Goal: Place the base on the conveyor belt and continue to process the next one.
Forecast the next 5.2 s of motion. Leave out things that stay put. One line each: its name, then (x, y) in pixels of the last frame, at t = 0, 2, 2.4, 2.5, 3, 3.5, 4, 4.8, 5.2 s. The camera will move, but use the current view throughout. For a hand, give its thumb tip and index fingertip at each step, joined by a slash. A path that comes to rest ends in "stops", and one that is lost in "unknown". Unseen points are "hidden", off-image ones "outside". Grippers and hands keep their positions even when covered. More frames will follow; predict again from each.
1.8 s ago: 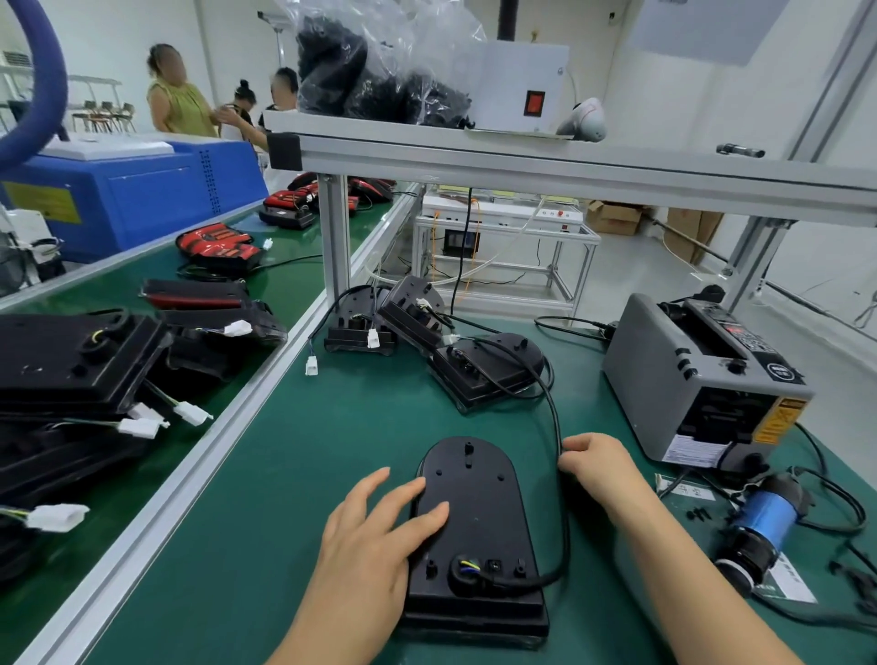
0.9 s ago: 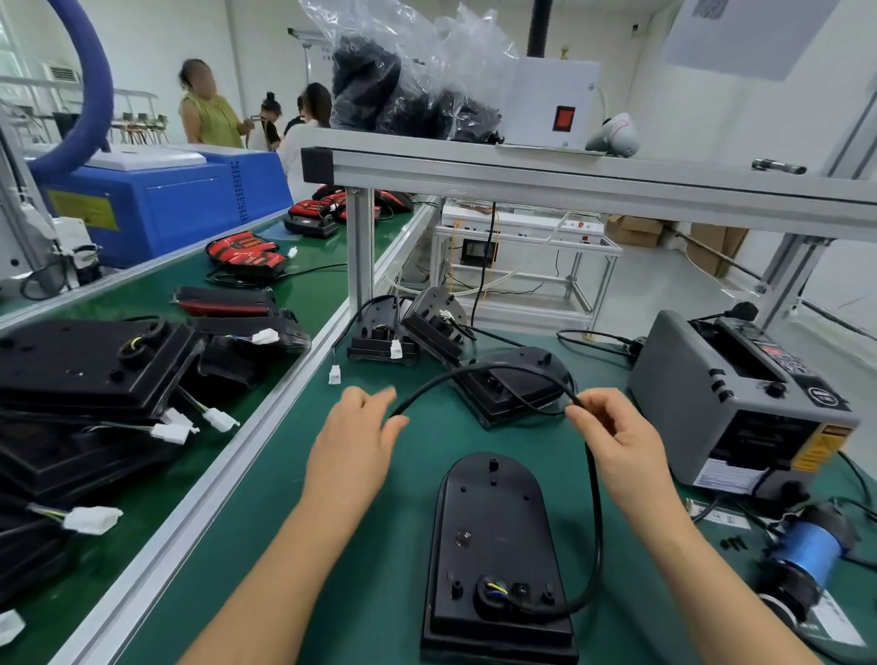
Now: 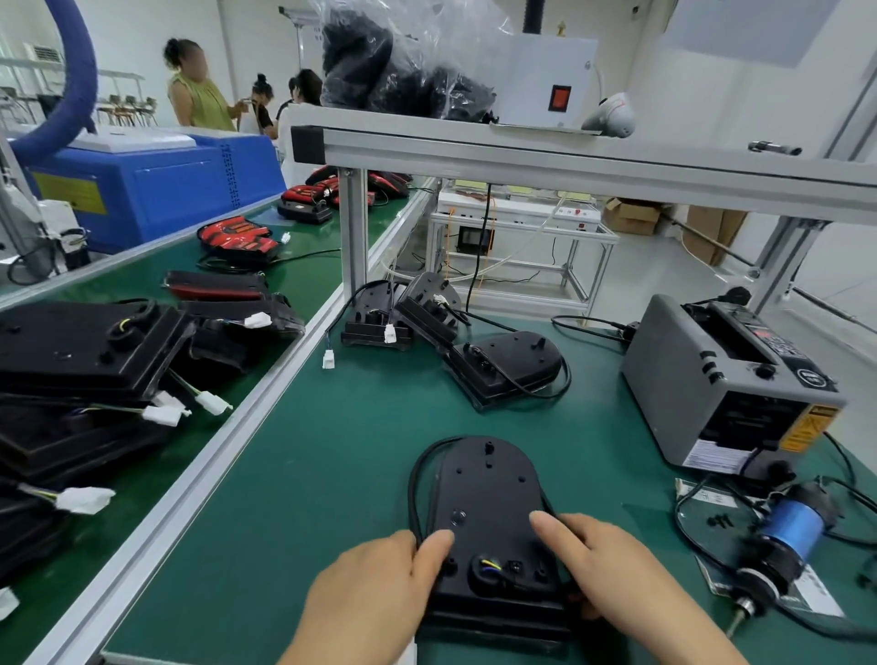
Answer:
black plastic base with cable: (491, 535) (183, 259) (191, 264) (190, 266) (186, 277) (209, 284) stops
black plastic base with cable: (506, 366) (506, 366) (506, 366) (506, 366) (506, 366) (506, 366) (511, 363) (522, 436) (520, 483)
left hand: (448, 523)/(415, 574) (202, 262)/(209, 269) (214, 261)/(217, 277) (222, 266)/(225, 275) (234, 271)/(222, 290) (428, 373)/(432, 343) (487, 397)/(495, 351) (539, 462)/(530, 427) (551, 614)/(526, 563)
right hand: (530, 510)/(538, 537) (530, 468)/(510, 477) (528, 470)/(508, 479) (527, 471)/(506, 478) (525, 471)/(506, 479) (543, 463)/(531, 456) (555, 455)/(547, 444) (575, 439)/(586, 424) (571, 489)/(560, 471)

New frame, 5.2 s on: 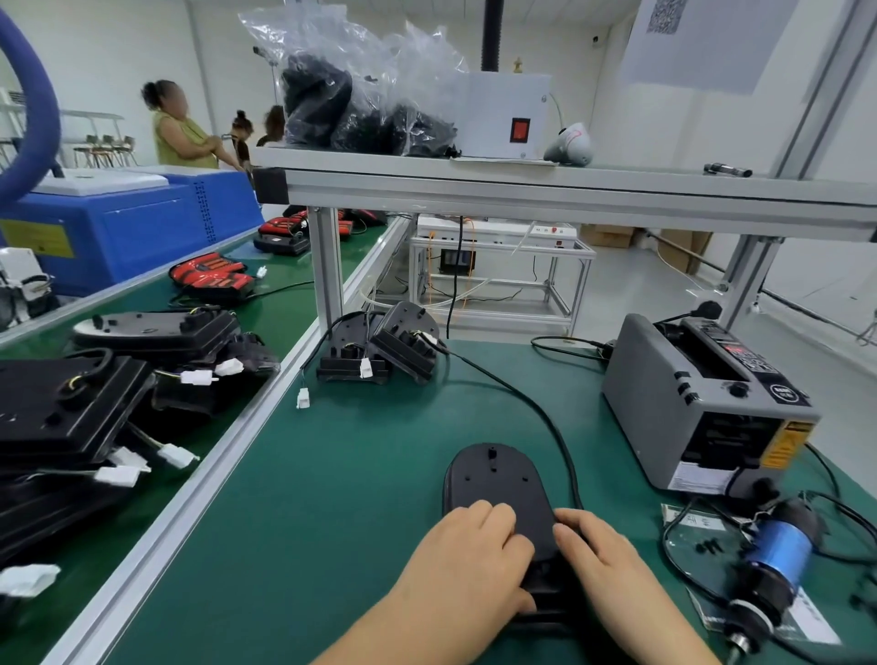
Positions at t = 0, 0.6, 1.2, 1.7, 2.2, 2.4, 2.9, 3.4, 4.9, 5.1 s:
black plastic base with cable: (502, 524) (501, 564) (505, 567) (505, 567) (512, 570) (512, 571) (512, 569) (511, 569) stops
small black cable clamp: hidden hidden hidden hidden hidden hidden hidden hidden (643, 490) (565, 520)
left hand: outside/(510, 613) (487, 658)/(496, 532) (479, 629)/(498, 602) (489, 646)/(505, 596) (490, 652)/(510, 600) (487, 651)/(506, 578) (482, 654)/(501, 579) (484, 655)/(502, 577) (476, 621)/(506, 594) (494, 544)/(506, 534)
right hand: (554, 526)/(543, 506) (563, 575)/(547, 546) (561, 582)/(547, 552) (562, 580)/(553, 552) (780, 534)/(754, 524) (816, 529)/(781, 522) (741, 511)/(760, 530) (737, 507)/(730, 508) (658, 478)/(653, 492) (569, 508)/(572, 524)

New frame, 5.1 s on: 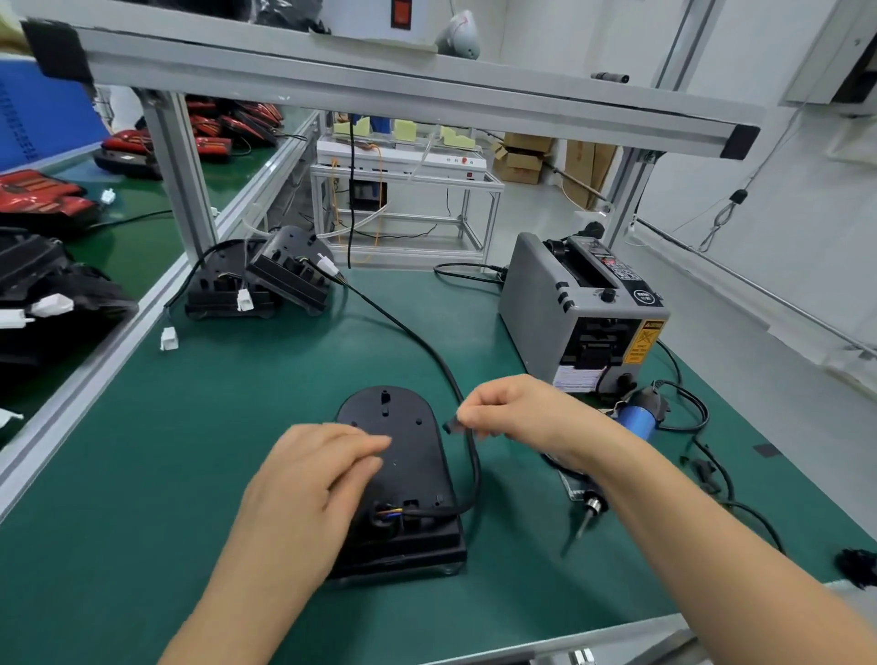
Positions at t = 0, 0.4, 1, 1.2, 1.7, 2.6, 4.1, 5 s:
small black cable clamp: (449, 426) (393, 429) (388, 419) (387, 422) (394, 452) (414, 514) (407, 500) (412, 491)
left hand: (375, 456)/(388, 447) (391, 439)/(402, 422) (385, 428)/(390, 415) (384, 432)/(387, 424) (391, 459)/(385, 459) (398, 523)/(399, 515) (392, 502)/(393, 504) (419, 469)/(396, 490)
right hand: (453, 415)/(455, 429) (397, 429)/(395, 443) (391, 432)/(391, 429) (385, 433)/(388, 427) (390, 453)/(393, 461) (422, 518)/(434, 529) (403, 506)/(432, 490) (414, 496)/(417, 490)

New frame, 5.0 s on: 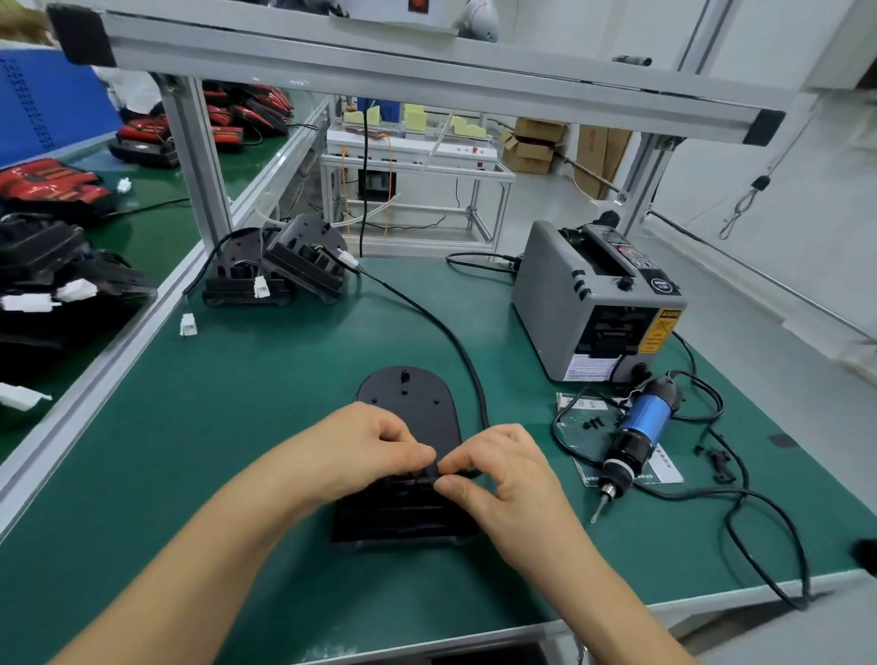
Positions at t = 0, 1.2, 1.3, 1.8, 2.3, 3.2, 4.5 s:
small black cable clamp: (430, 473) (434, 482) (434, 481) (429, 478) (430, 483) (431, 493) (428, 499)
small black screw: hidden (515, 416) (459, 444) (432, 463) (430, 463) (436, 484) (431, 491)
left hand: (437, 452)/(415, 472) (430, 455)/(408, 477) (430, 451)/(410, 474) (429, 449)/(419, 471) (428, 447)/(414, 466) (408, 500)/(420, 498) (402, 511)/(415, 510)
right hand: (432, 478)/(436, 473) (514, 414)/(516, 420) (459, 453)/(461, 455) (431, 463)/(435, 469) (425, 468)/(426, 463) (433, 479)/(440, 483) (423, 492)/(426, 480)

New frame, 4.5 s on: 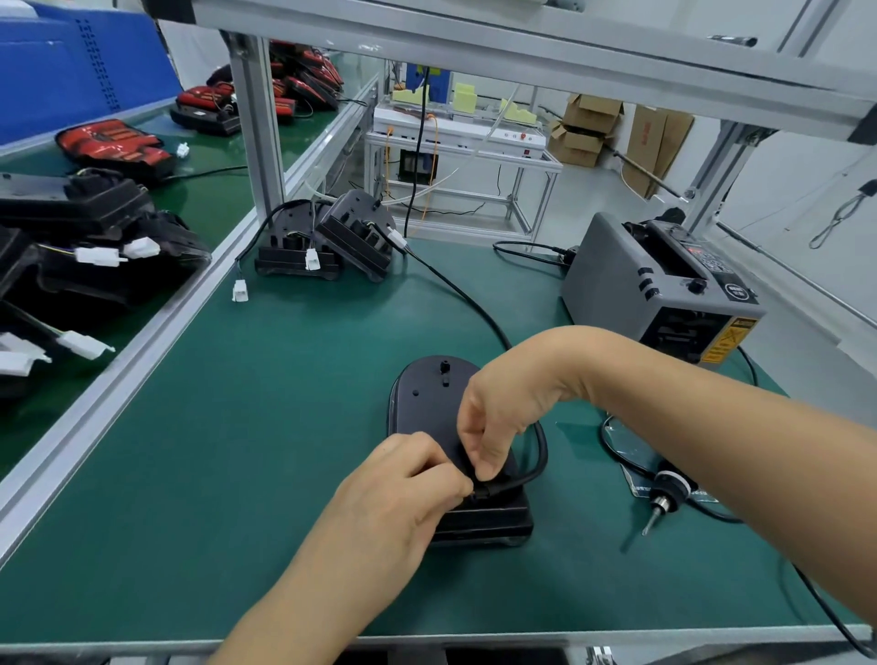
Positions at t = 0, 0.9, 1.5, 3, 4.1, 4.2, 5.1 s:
blue and black electric screwdriver: (681, 459) (681, 459) (681, 459) (705, 446) (786, 344) (766, 321) (594, 299)
left hand: (450, 499)/(464, 500) (471, 495)/(474, 499) (451, 494)/(470, 499) (462, 496)/(472, 501) (453, 506)/(468, 505) (452, 508)/(467, 506) (452, 496)/(468, 502)
right hand: (472, 483)/(476, 471) (474, 474)/(478, 458) (469, 471)/(475, 464) (699, 422)/(718, 454) (819, 284)/(769, 283) (794, 261)/(751, 264) (586, 242)/(568, 233)

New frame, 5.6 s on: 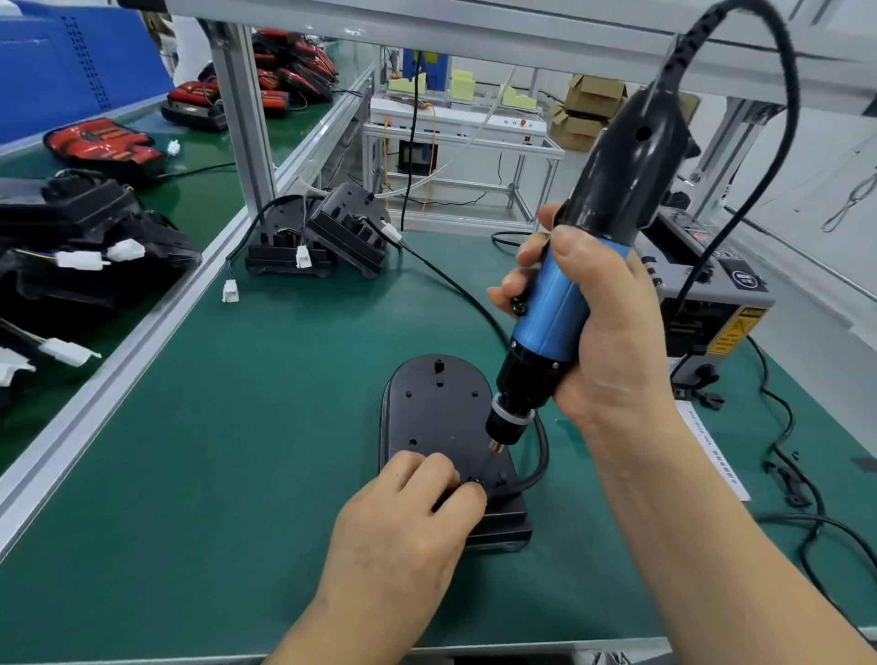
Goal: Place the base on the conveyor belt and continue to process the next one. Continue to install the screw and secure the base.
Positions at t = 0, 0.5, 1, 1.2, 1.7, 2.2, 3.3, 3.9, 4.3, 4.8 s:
blue and black electric screwdriver: (569, 291) (547, 292) (537, 297) (535, 296) (527, 295) (805, 328) (714, 449) stops
left hand: (448, 502)/(462, 510) (445, 502)/(463, 506) (442, 512)/(461, 508) (444, 512)/(464, 507) (454, 504)/(463, 506) (462, 509)/(468, 516) (472, 495)/(472, 514) (465, 496)/(497, 491) (467, 493)/(510, 492) (463, 491)/(497, 497)
right hand: (544, 242)/(535, 226) (518, 255)/(505, 233) (507, 256)/(489, 230) (504, 252)/(481, 226) (492, 254)/(476, 234) (823, 262)/(792, 280) (717, 406)/(727, 442) (731, 411)/(739, 431) (712, 346)/(703, 347) (688, 322)/(688, 334)

